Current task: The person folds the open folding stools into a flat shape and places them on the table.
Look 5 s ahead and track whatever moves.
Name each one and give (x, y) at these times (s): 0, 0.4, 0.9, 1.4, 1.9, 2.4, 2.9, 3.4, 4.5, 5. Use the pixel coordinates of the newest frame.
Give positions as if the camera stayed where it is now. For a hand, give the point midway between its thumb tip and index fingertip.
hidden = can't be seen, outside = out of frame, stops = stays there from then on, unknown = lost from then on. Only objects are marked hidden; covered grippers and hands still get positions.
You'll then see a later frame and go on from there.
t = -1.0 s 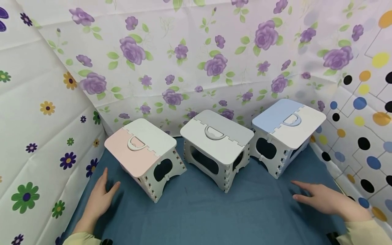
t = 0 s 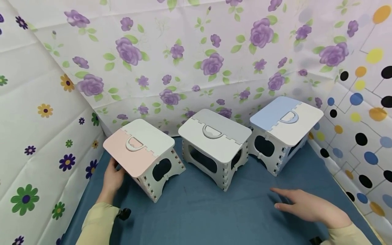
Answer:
pink and white folding stool: (144, 157) (144, 157) (141, 160) (140, 164) (138, 166) (137, 167) stops
left hand: (121, 156) (121, 158) (121, 166) (122, 172) (119, 177) (120, 179) (124, 180) (124, 182) stops
right hand: (266, 195) (263, 195) (250, 198) (239, 201) (223, 206) (200, 205) (182, 186) (169, 179) (167, 183) (167, 182)

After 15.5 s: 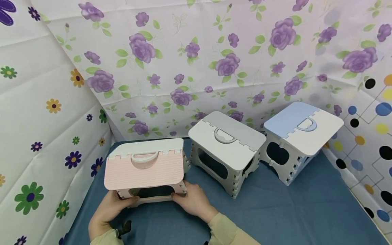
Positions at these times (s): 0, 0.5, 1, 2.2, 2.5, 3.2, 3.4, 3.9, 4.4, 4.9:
right hand: (172, 188) (172, 189) (173, 188) (172, 189) (173, 189) (173, 190) (174, 190) (173, 191) (179, 189) (185, 178)

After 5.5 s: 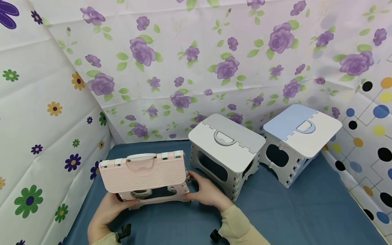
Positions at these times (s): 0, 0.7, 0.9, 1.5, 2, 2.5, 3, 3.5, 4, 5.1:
pink and white folding stool: (144, 177) (143, 178) (143, 177) (142, 177) (142, 176) (143, 175) (141, 169) (139, 167) (144, 168) (131, 175)
left hand: (134, 185) (135, 186) (136, 187) (136, 191) (136, 192) (135, 193) (132, 189) (123, 184) (113, 183) (98, 187)
right hand: (183, 181) (182, 184) (182, 185) (181, 186) (180, 186) (180, 187) (178, 183) (171, 184) (164, 190) (148, 187)

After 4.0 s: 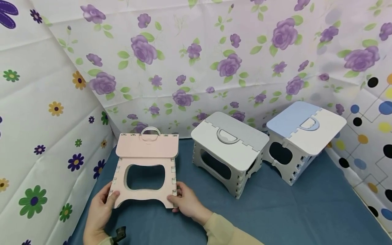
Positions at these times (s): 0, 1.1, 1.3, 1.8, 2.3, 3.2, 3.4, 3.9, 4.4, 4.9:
pink and white folding stool: (146, 167) (134, 174) (133, 175) stops
left hand: (116, 182) (101, 186) (100, 186) (104, 182) (103, 182) (112, 169) (125, 162) (160, 156) (170, 157) (172, 158)
right hand: (167, 189) (151, 186) (154, 185) (154, 185) (167, 188) (241, 190) (246, 181) (235, 178) (232, 176) (231, 180)

